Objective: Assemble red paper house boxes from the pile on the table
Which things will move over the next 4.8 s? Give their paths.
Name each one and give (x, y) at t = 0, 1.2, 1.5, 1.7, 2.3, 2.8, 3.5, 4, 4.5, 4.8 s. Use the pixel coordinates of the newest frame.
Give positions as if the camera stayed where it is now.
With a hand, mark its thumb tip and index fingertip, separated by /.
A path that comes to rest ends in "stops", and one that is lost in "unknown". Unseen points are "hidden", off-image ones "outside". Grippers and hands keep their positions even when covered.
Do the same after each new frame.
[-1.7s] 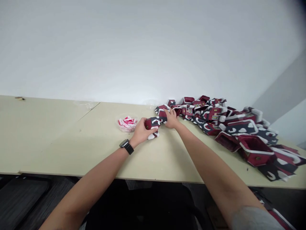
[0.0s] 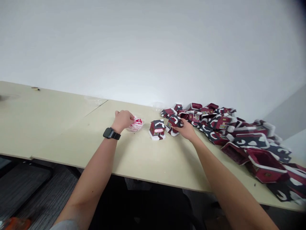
red paper house with snowy roof: (174, 125) (179, 117) (179, 117) (180, 116) (175, 116) (170, 118) (168, 119) (167, 120) (166, 125) (166, 125)
red and white striped awning strip: hidden hidden (136, 115) (138, 112) (159, 116) (162, 121) (162, 122) (162, 122) (163, 126) (164, 128)
left hand: (132, 122)/(133, 124) (134, 121)/(136, 122) (135, 115)/(138, 114) (139, 110)/(141, 114) (163, 118)/(157, 120) (165, 119)/(162, 122) (166, 119)/(160, 123) (164, 121)/(157, 115) (167, 126)/(164, 122) (168, 128)/(164, 121)
right hand: (173, 127)/(177, 119) (178, 122)/(184, 116) (179, 121)/(186, 116) (180, 120)/(188, 115) (173, 122)/(184, 112) (168, 125)/(177, 113) (166, 126)/(174, 115) (165, 127)/(172, 116) (166, 128)/(166, 121) (165, 130)/(166, 122)

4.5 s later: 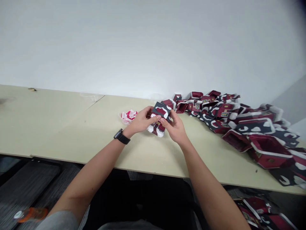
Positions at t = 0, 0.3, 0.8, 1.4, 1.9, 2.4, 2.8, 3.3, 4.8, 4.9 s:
red paper house with snowy roof: (161, 116) (161, 116) (161, 117) (162, 117) (163, 117) (163, 117) (164, 117) (166, 115) (182, 114) (180, 114)
left hand: (161, 116)/(159, 113) (163, 119)/(159, 112) (163, 122)/(160, 111) (164, 124)/(163, 107) (164, 125)/(164, 104) (166, 124)/(163, 108) (166, 125)/(164, 108) (165, 118)/(162, 101) unknown
right hand: (160, 119)/(161, 112) (159, 121)/(161, 113) (159, 124)/(161, 110) (160, 126)/(162, 108) (159, 126)/(165, 104) (162, 126)/(166, 102) (162, 127)/(168, 100) (165, 123)/(170, 106) (188, 108)/(186, 106) (184, 109)/(183, 107)

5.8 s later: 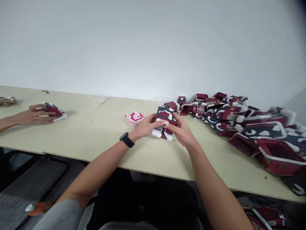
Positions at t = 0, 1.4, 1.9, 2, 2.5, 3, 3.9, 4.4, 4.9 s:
red paper house with snowy roof: (164, 123) (157, 126) (156, 127) (158, 129) stops
red paper house with snowy roof: hidden (184, 110) (182, 106) (182, 105) (179, 97) (176, 104) (167, 108) stops
red and white striped awning strip: (163, 121) (162, 127) (163, 128) (163, 128) (163, 128) (163, 128) hidden hidden hidden
left hand: (166, 123)/(165, 119) (166, 128)/(159, 122) (168, 127)/(157, 112) (155, 109)/(152, 105) (135, 114)/(133, 115) (157, 107)/(158, 107) (156, 107)/(155, 110) stops
right hand: (165, 124)/(165, 115) (183, 108)/(185, 106) unknown

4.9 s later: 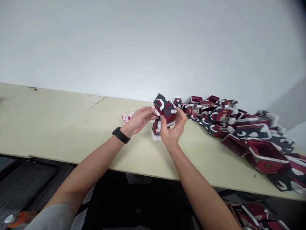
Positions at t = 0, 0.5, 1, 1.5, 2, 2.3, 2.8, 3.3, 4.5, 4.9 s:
red paper house with snowy roof: (165, 110) (165, 110) (165, 110) (164, 111) (160, 114) (161, 115) (162, 115) (163, 116) hidden (110, 107)
red and white striped awning strip: (156, 112) (157, 111) (157, 111) (157, 112) (159, 116) (159, 117) (159, 117) (159, 118) hidden hidden
left hand: (156, 109)/(154, 111) (156, 108)/(154, 111) (156, 108)/(155, 112) (156, 109)/(155, 112) (159, 113)/(159, 109) (162, 117)/(159, 110) (165, 119)/(162, 110) (164, 119)/(162, 111) unknown
right hand: (163, 117)/(176, 108) (163, 117)/(176, 108) (163, 117)/(175, 108) (162, 118)/(174, 109) (160, 117)/(170, 106) (160, 119)/(171, 108) (163, 117)/(172, 106) (161, 119)/(172, 108) (153, 126)/(160, 114) (172, 114)/(172, 113)

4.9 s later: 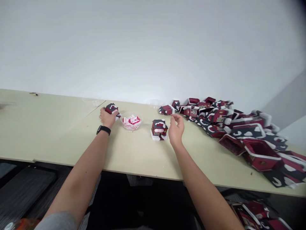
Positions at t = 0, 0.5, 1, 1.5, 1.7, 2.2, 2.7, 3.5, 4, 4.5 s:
red paper house with snowy roof: (111, 111) (111, 109) (109, 113) (109, 113) (109, 113) (109, 113) (112, 112) (113, 114) (110, 115) (107, 115)
red paper house with snowy roof: (166, 110) (165, 112) (167, 113) (169, 114) (171, 116) (173, 121) stops
left hand: (118, 112)/(106, 108) (118, 110)/(114, 102) (133, 121)/(130, 122) (132, 121)/(130, 122) (131, 121)/(130, 121) (126, 110)/(125, 111) (117, 114)/(108, 109) (118, 118)/(109, 113) (115, 118)/(107, 114) (115, 121)/(105, 117)
right hand: (172, 117)/(171, 116) (167, 116)/(167, 108) unknown

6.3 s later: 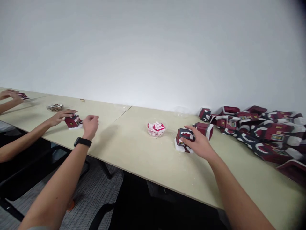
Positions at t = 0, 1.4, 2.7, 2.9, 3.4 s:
red paper house with snowy roof: (204, 131) (204, 131) (214, 112) (211, 113) (197, 113)
red and white striped awning strip: hidden (158, 116) (160, 124) (163, 118) (184, 116)
left hand: (99, 118)/(97, 120) (162, 119)/(161, 116) (161, 125)/(160, 125) (162, 120)/(163, 119) (179, 117)/(183, 114)
right hand: (181, 138)/(184, 128) (205, 134)/(206, 128) (215, 122)/(220, 124) (212, 123)/(217, 124) (202, 124)/(205, 120)

